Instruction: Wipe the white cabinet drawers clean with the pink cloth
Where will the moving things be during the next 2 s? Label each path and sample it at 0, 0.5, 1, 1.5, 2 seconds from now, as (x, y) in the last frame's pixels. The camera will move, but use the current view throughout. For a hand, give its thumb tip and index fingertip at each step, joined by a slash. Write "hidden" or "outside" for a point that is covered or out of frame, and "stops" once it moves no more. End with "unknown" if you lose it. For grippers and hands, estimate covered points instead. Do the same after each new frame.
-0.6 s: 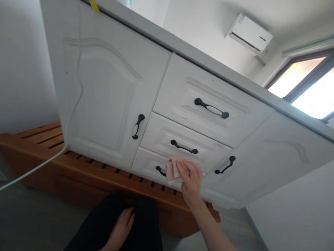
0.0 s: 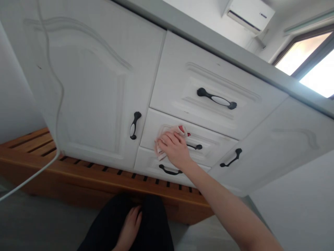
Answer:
pink patterned cloth: (170, 140) (195, 152) (167, 163) (166, 158) (219, 147)
right hand: (163, 145)/(158, 142) (192, 157)/(184, 155) (162, 170)/(156, 168) (167, 160)/(159, 156) (211, 152)/(206, 150)

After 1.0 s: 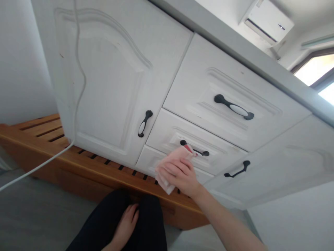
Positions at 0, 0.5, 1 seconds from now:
pink patterned cloth: (173, 167) (172, 161) (227, 157)
right hand: (168, 172)/(163, 170) (173, 163)/(165, 157) (218, 161)/(214, 157)

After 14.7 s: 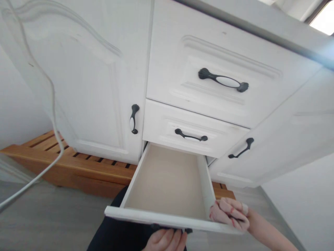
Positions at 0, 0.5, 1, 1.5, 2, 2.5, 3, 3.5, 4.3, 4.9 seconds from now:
pink patterned cloth: (228, 213) (151, 204) (150, 202) (219, 206) (212, 198) (204, 191) (219, 210) (186, 185) (143, 152) (203, 179)
white drawer with black handle: (171, 220) (171, 223) (171, 223) (170, 223) (171, 221) (174, 183) (177, 164) stops
left hand: (181, 240)/(185, 237) (180, 239)/(183, 238) (183, 248)/(184, 238) (179, 247)/(187, 238) (180, 249)/(187, 235) (180, 201)/(185, 192) (177, 177)/(186, 169) (178, 176)/(186, 165) (155, 205)/(158, 195) (156, 205)/(156, 193)
right hand: (221, 209)/(224, 223) (153, 212)/(152, 209) (146, 215)/(155, 208) (219, 208)/(218, 191) unknown

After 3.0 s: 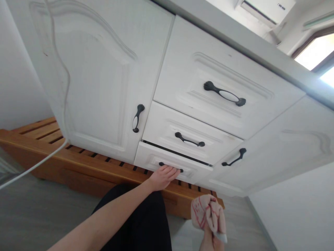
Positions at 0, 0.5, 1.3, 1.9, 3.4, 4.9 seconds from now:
pink patterned cloth: (209, 215) (179, 187) (141, 151) (196, 183) (190, 184) (190, 248)
left hand: (171, 179)/(180, 172) (171, 178)/(180, 168) (145, 206)/(149, 196) (146, 206)/(147, 194) (145, 206)/(146, 195) (143, 209)/(143, 199)

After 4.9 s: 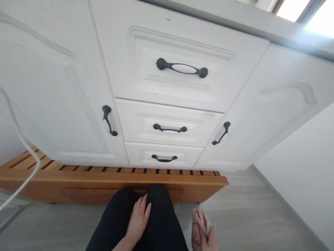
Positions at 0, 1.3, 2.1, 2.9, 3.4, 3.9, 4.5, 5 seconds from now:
pink patterned cloth: (200, 227) (191, 216) (192, 209) (210, 222) (209, 226) (208, 220) (197, 224) (190, 236)
left hand: (148, 205)/(148, 196) (187, 207)/(187, 196) (184, 200)/(188, 191) (195, 223)/(194, 224) (194, 214)/(193, 197) (199, 226)/(211, 223) (198, 234)/(203, 208) (195, 216)/(198, 208)
right hand: (203, 224)/(205, 213) (198, 218)/(199, 200) (207, 213)/(203, 203) (228, 221)/(225, 210) (225, 209)/(230, 199) (216, 206)/(220, 206) (201, 222)/(201, 218) (215, 221)/(201, 210)

